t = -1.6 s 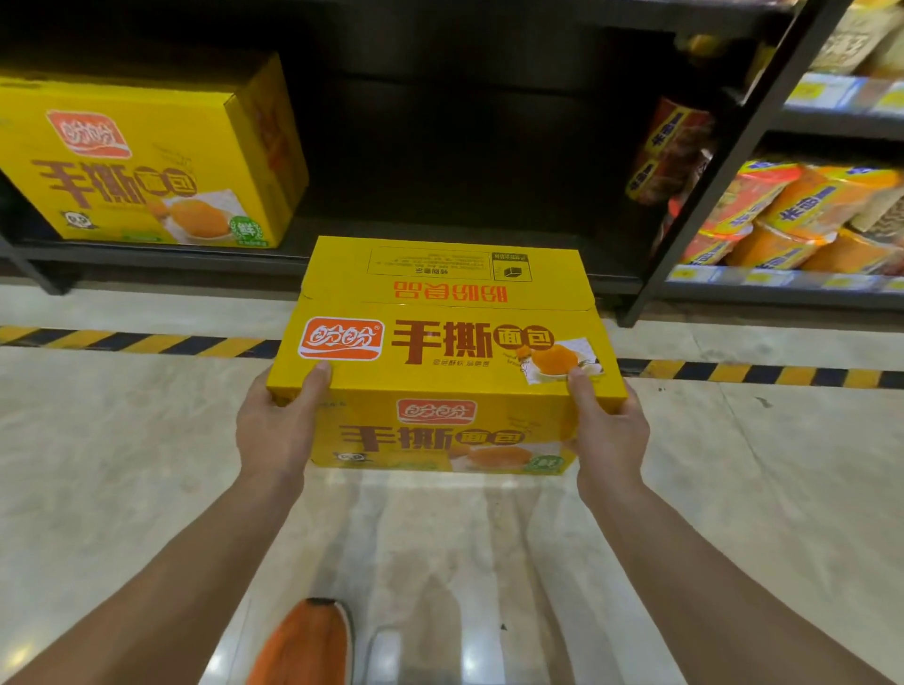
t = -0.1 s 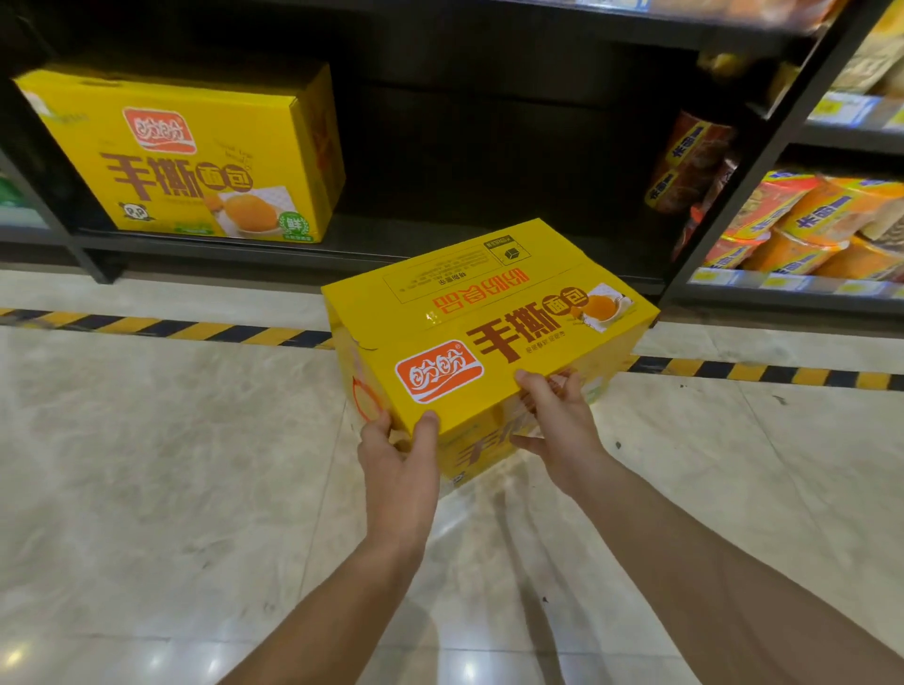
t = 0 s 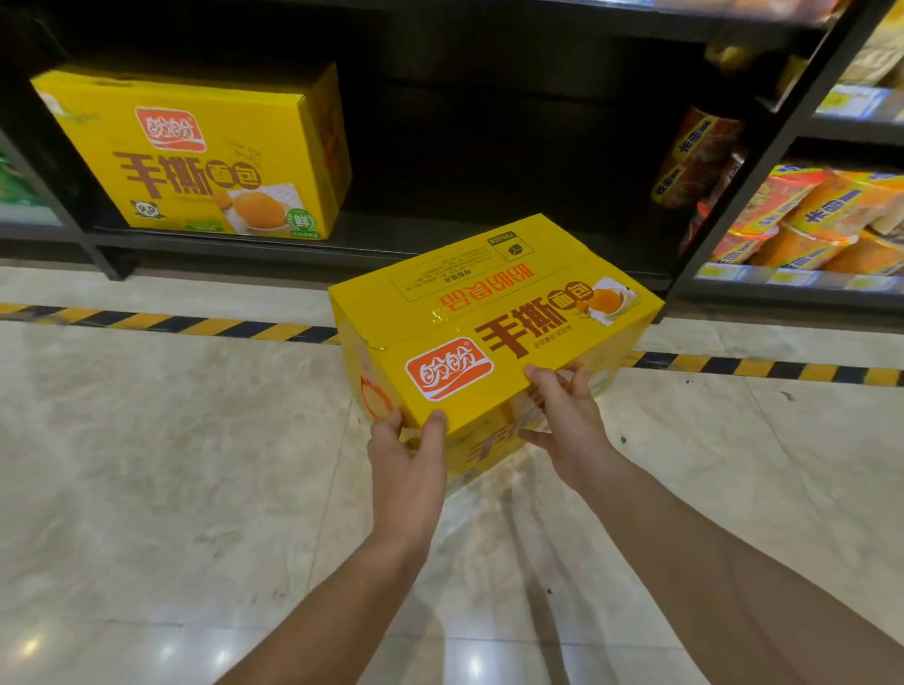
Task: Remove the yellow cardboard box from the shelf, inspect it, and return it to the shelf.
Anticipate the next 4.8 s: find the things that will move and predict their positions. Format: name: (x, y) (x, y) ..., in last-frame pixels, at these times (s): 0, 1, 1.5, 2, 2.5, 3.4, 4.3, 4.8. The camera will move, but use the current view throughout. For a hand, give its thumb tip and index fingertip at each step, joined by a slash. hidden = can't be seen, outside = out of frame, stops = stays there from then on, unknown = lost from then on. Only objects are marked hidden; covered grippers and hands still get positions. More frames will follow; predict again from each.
yellow cardboard bread box: (489, 343) (488, 349) (471, 339) (456, 341) (462, 352) (474, 372) (430, 382) (425, 370)
left hand: (434, 405)/(406, 399) (333, 375)/(355, 369) (398, 360)/(343, 384) (529, 367)/(420, 363) (479, 388)/(420, 366) (422, 395)/(413, 357) (353, 427)/(304, 449) (382, 436)/(327, 411)
right hand: (524, 364)/(574, 359) (574, 349)/(618, 357) (584, 352)/(610, 365) (534, 399)/(547, 412) (549, 390)/(567, 387) (597, 380)/(593, 400) (533, 423)/(544, 397) (407, 491)/(462, 445)

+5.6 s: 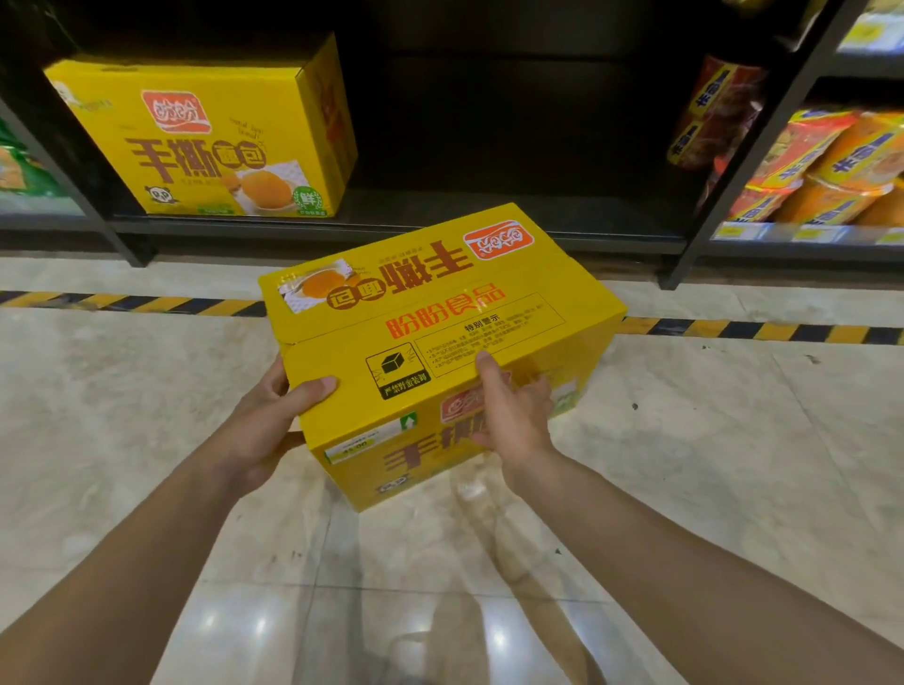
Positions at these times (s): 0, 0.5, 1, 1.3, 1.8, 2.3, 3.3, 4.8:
yellow cardboard bread box: (438, 346) (439, 351) (424, 346) (423, 345) (439, 313) (435, 251) (439, 290) (447, 344)
left hand: (342, 377)/(329, 339) (387, 449)/(342, 405) (318, 410)/(306, 395) (334, 408)/(315, 395) (312, 346)/(275, 326) (316, 289)/(303, 267) (301, 303)/(285, 276) (323, 392)/(312, 363)
right hand: (480, 349)/(535, 370) (602, 319)/(621, 327) (545, 384)/(578, 373) (527, 410)/(559, 391) (573, 340)/(591, 319) (548, 284)/(562, 270) (571, 299)/(574, 295) (576, 388)/(587, 361)

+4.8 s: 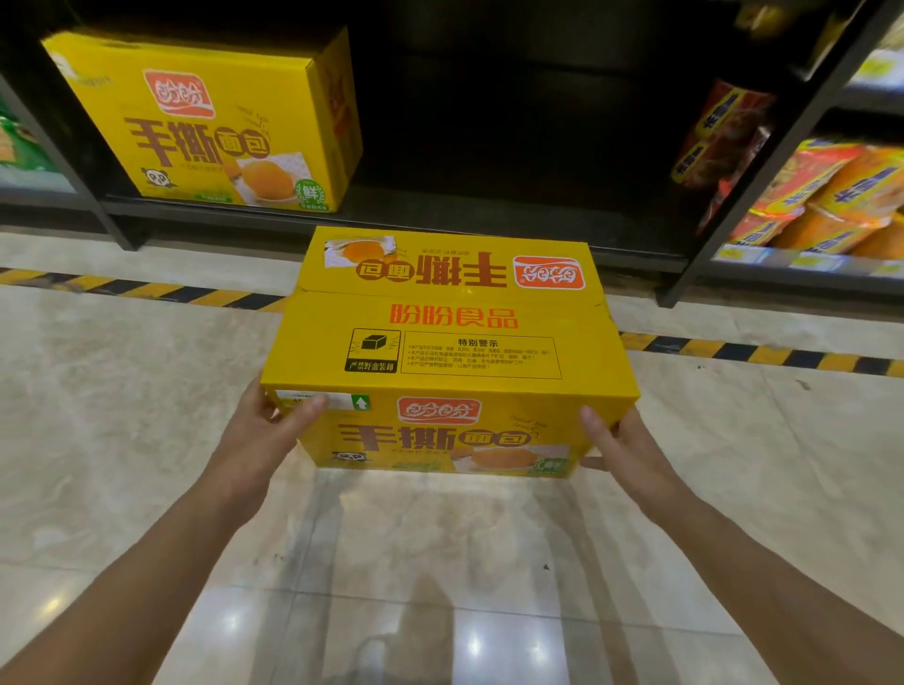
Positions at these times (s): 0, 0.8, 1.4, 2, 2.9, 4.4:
yellow cardboard bread box: (449, 352) (472, 280) (499, 181) (563, 99) (568, 137) (566, 129)
left hand: (320, 394)/(309, 363) (346, 280)/(337, 270) (388, 158)/(382, 151) (455, 69)/(448, 69) (486, 179)/(451, 147) (515, 218)/(488, 210)
right hand: (579, 404)/(589, 377) (618, 315)/(618, 313) (661, 187)/(670, 209) (708, 110)/(707, 134) (626, 187)/(689, 157) (576, 217)/(608, 216)

